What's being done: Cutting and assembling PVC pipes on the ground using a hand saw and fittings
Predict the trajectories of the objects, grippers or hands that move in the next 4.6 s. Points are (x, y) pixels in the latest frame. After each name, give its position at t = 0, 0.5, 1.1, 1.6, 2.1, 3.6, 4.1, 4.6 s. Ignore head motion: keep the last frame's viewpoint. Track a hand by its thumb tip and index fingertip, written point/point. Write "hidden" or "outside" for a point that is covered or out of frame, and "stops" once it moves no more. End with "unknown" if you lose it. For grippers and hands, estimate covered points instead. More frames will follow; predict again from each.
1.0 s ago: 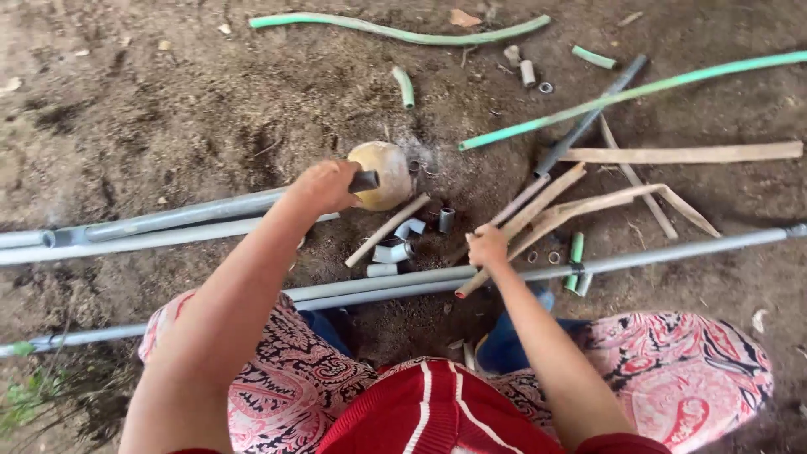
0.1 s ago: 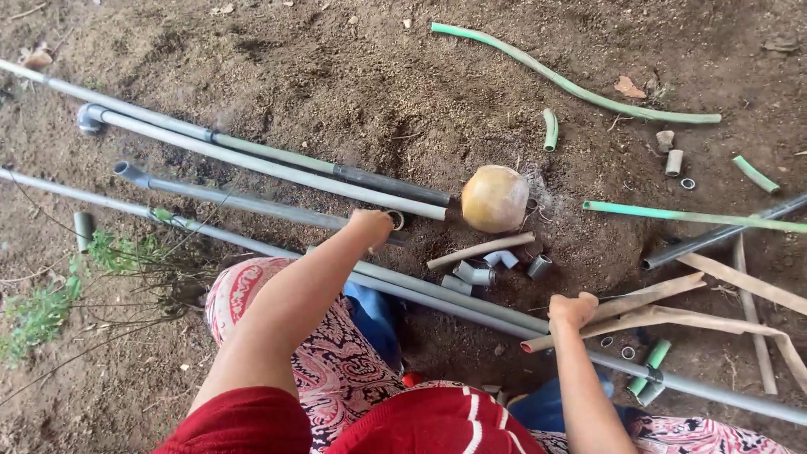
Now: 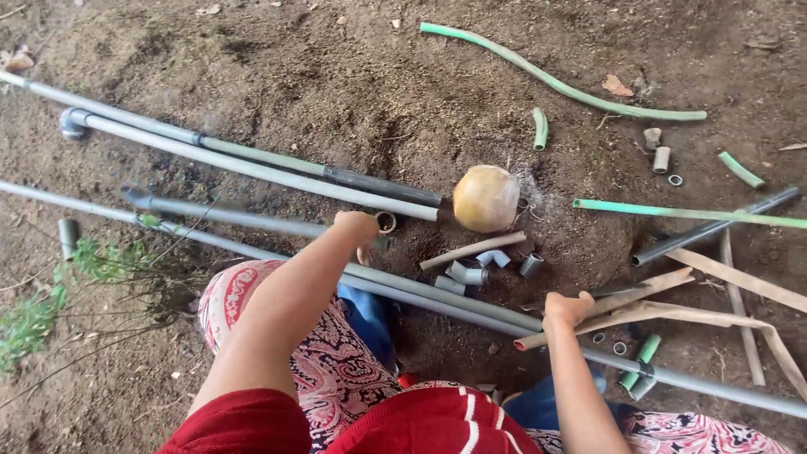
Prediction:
shorter dark grey PVC pipe with elbow: (250, 219) (251, 241) stops
long light grey PVC pipe with elbow: (250, 169) (235, 168) (298, 161) (329, 177) (389, 189) (332, 186) (327, 182) (330, 177)
small green-framed hand saw: (590, 295) (593, 291) (592, 268) (595, 263) (601, 221) (615, 292) (656, 293) (656, 293)
left hand: (359, 267)/(363, 245) (354, 187)/(353, 189) (426, 181)/(438, 170) (414, 186)/(421, 181) (452, 197)/(455, 191) (410, 190)/(409, 196) (407, 190)/(409, 191) (408, 198)/(406, 201)
right hand: (556, 300)/(571, 293) (571, 285)/(568, 298) (557, 272)/(563, 281) (561, 284)/(563, 289) (559, 271)/(563, 271) (582, 293)/(596, 298) (551, 234)/(570, 209) (531, 251)/(548, 232)

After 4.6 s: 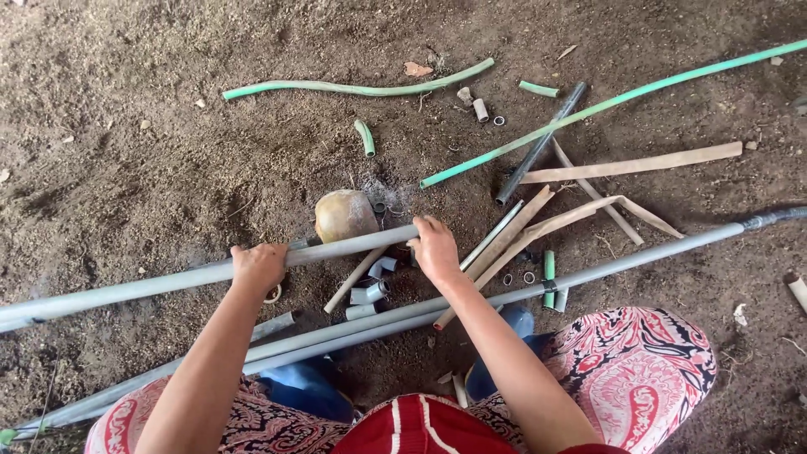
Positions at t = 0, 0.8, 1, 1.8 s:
long light grey PVC pipe with elbow: (195, 277) (447, 87) (512, 82) (507, 91)
left hand: (276, 257)/(280, 260) (403, 234)/(407, 231) (414, 249)/(414, 225) (420, 276)/(415, 257)
right hand: (410, 243)/(414, 219) (413, 237)/(416, 238) (429, 217)/(438, 227) (431, 225)/(440, 228)

